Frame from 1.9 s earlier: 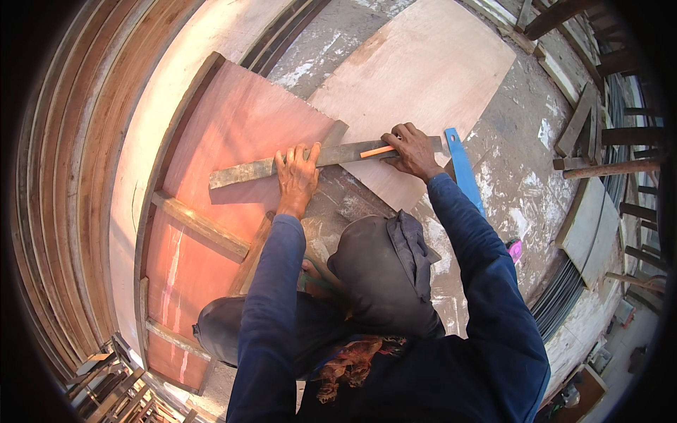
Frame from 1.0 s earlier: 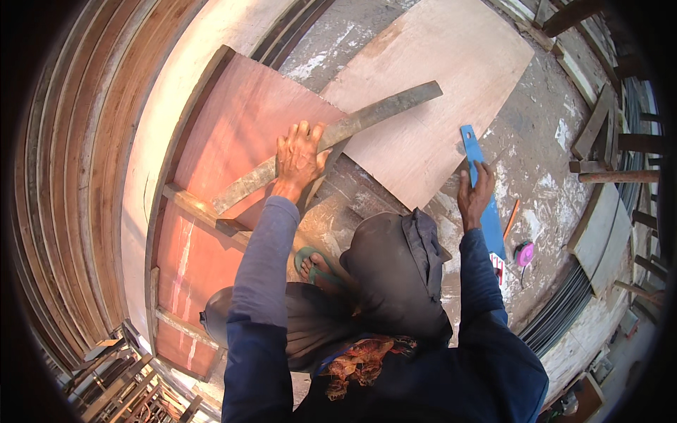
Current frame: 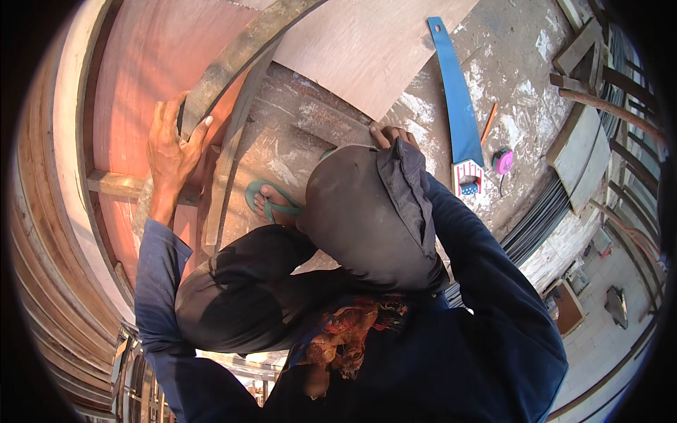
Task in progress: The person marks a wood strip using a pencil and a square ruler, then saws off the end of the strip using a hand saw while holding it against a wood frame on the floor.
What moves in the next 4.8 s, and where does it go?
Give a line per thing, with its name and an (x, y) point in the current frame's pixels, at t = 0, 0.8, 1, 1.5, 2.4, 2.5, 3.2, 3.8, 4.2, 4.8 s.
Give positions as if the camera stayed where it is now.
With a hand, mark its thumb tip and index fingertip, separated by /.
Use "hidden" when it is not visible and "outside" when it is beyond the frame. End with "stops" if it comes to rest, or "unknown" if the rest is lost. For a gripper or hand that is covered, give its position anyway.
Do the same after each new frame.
long grey wood strip: (208, 90) (297, 183) (305, 192) (334, 172) (328, 185) (324, 179) (327, 186) (331, 190) (338, 187) (347, 190)
hand saw with flag-pattern handle: (460, 108) (460, 108) (460, 108) (460, 108) (451, 102) (452, 101) (445, 110) (370, 180) (384, 182) (385, 186)
short dark wood block: (341, 127) (347, 144) (342, 144) (345, 181) (357, 211) stops
left hand: (209, 116)/(190, 93) (304, 200)/(282, 184) (313, 203)/(294, 188) (342, 186)/(322, 176) (335, 197)/(316, 189) (331, 194)/(312, 186) (334, 197)/(315, 188) (342, 202)/(320, 195) (342, 203)/(314, 200) (347, 198)/(333, 211)
right hand: (382, 154)/(375, 127) (368, 157)/(373, 118) (364, 156)/(374, 115) (364, 192)/(368, 159) (457, 185)/(459, 169) (459, 181)/(459, 166) (490, 210)/(497, 193) (442, 225)/(437, 211) (450, 228)/(445, 214) (450, 247)/(447, 222)

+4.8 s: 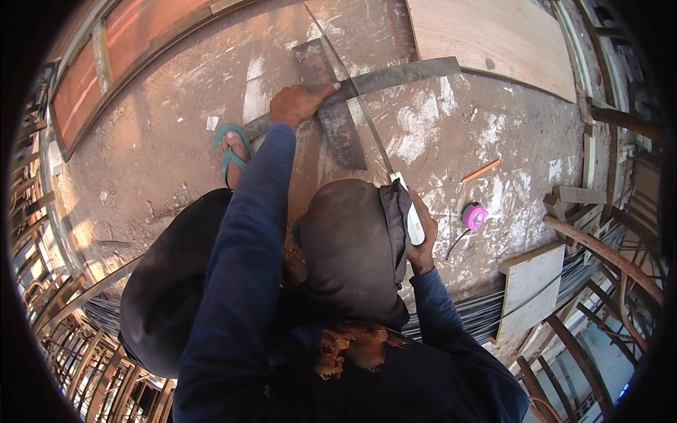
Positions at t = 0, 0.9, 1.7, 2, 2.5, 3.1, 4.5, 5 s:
long grey wood strip: (343, 91) (348, 90) (345, 88) (345, 88) (349, 84) (326, 89) (340, 85) (339, 81)
hand saw with flag-pattern handle: (371, 125) (366, 154) (377, 148) (375, 154) (381, 150) (378, 122) (380, 143) (366, 119)
left hand: (341, 89)/(305, 107) (343, 91)/(306, 102) (348, 89)/(310, 105) (346, 89)/(307, 103) (348, 86)/(311, 101) (346, 77)/(310, 88) (302, 108)/(301, 90) (302, 107)/(301, 89)
right hand: (393, 224)/(410, 189) (397, 245)/(408, 219) (402, 240)/(414, 214) (400, 248)/(412, 222) (401, 233)/(410, 204) (392, 204)/(401, 173) (408, 240)/(416, 210) (395, 231)/(407, 190)

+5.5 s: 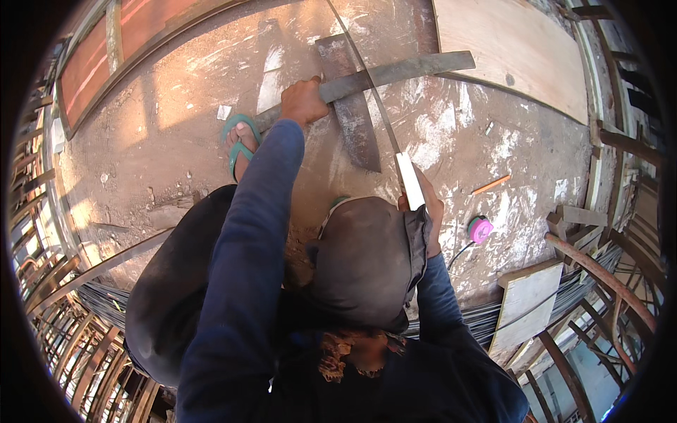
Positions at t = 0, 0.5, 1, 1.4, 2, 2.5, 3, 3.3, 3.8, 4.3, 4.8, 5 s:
long grey wood strip: (360, 81) (353, 81) (352, 79) (351, 78) (351, 78) (372, 67) (350, 71) (350, 80) (356, 78) (354, 84) stops
hand saw with flag-pattern handle: (381, 106) (385, 131) (391, 158) (386, 150) (375, 121) (367, 102) (374, 118) (370, 119) (378, 99) (376, 116) (383, 143) (382, 134)
right hand: (407, 217)/(418, 183) (413, 232)/(421, 200) (413, 263)/(423, 234) (409, 255)/(420, 222) (398, 229)/(410, 197) (382, 208)/(401, 162) (389, 222)/(409, 180) (398, 228)/(411, 197) (398, 192)/(411, 164) (400, 225)/(412, 192) (410, 247)/(421, 217) (407, 247)/(417, 216)

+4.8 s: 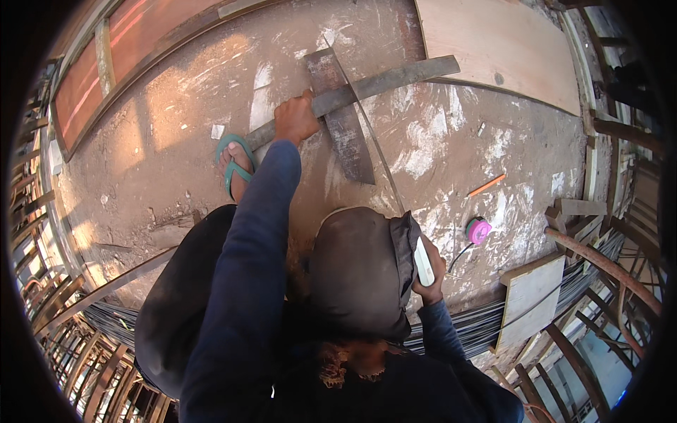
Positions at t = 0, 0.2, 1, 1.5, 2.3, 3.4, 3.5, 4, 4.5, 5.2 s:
long grey wood strip: (345, 95) (349, 96) (346, 95) (346, 92) (341, 92) (337, 86) (333, 87) (338, 89) (345, 92) (341, 97)
hand saw with flag-pattern handle: (381, 155) (379, 146) (388, 182) (380, 147) (385, 167) (368, 138) (379, 182) (388, 170) (369, 125) (384, 173)
left hand: (311, 119)/(312, 99) (313, 119)/(314, 100) (309, 116)/(308, 97) (310, 116)/(310, 97) (308, 114)/(306, 98) (306, 110)/(303, 96) (300, 111)/(298, 97) (304, 113)/(303, 100) stops
right hand: (411, 256)/(421, 226) (409, 256)/(417, 225) (414, 280)/(424, 251) (410, 252)/(421, 221) (414, 276)/(425, 245) (400, 238)/(411, 206) (417, 274)/(426, 250) (420, 267)/(428, 240) (405, 230)/(413, 202) (420, 273)/(424, 246)

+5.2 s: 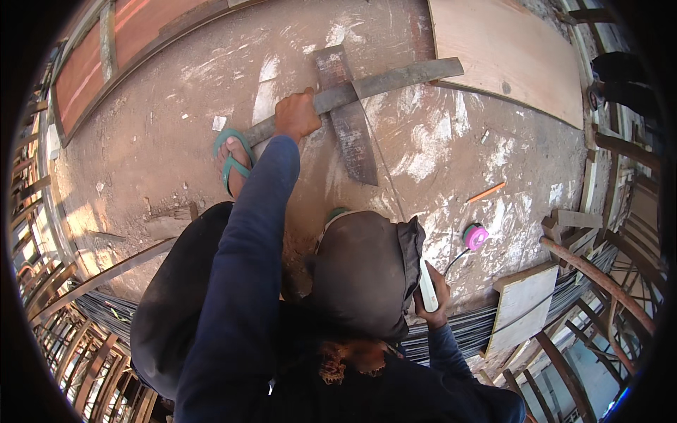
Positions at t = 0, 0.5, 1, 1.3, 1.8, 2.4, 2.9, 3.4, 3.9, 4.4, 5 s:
long grey wood strip: (346, 93) (345, 90) (354, 83) (355, 82) (346, 84) (355, 81) (357, 80) (359, 78) (357, 82) (350, 87) (342, 88)
hand saw with flag-pattern handle: (386, 171) (381, 160) (351, 114) (362, 113) (363, 111) (354, 111) (355, 109) (355, 107) (357, 112) (372, 123) (382, 159)
right hand: (417, 274)/(423, 247) (406, 261)/(415, 233) (377, 209)/(384, 173) (391, 210)/(390, 172) (385, 203)/(392, 171) (383, 198)/(386, 169) (387, 193)/(384, 166) (386, 193)/(386, 165) (383, 201)/(385, 170) (396, 214)/(407, 183) (410, 254)/(419, 227)

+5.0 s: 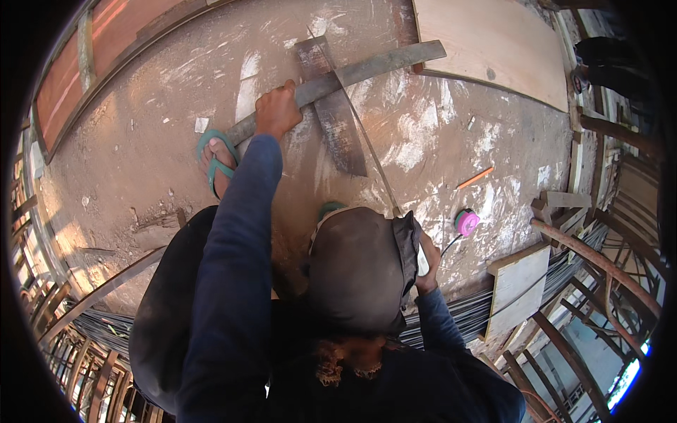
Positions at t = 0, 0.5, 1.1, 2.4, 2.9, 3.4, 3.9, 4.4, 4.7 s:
long grey wood strip: (328, 84) (347, 123) (348, 102) (337, 83) (337, 76) (329, 79) stops
hand saw with flag-pattern handle: (372, 153) (360, 139) (364, 120) (367, 111) (366, 118) (366, 142) (380, 166) (366, 154) (371, 174)
left hand: (292, 107)/(292, 94) (303, 132)/(306, 115) (306, 117)/(307, 102) (300, 100)/(300, 84) (301, 103)/(299, 85) (291, 103)/(289, 90) stops
right hand: (406, 248)/(413, 220) (381, 223)/(386, 199) (385, 223)/(398, 196) (395, 214)/(402, 186) (396, 207)/(404, 183) (405, 245)/(411, 219) (415, 273)/(423, 248) (402, 251)/(408, 219) (412, 280)/(419, 255)

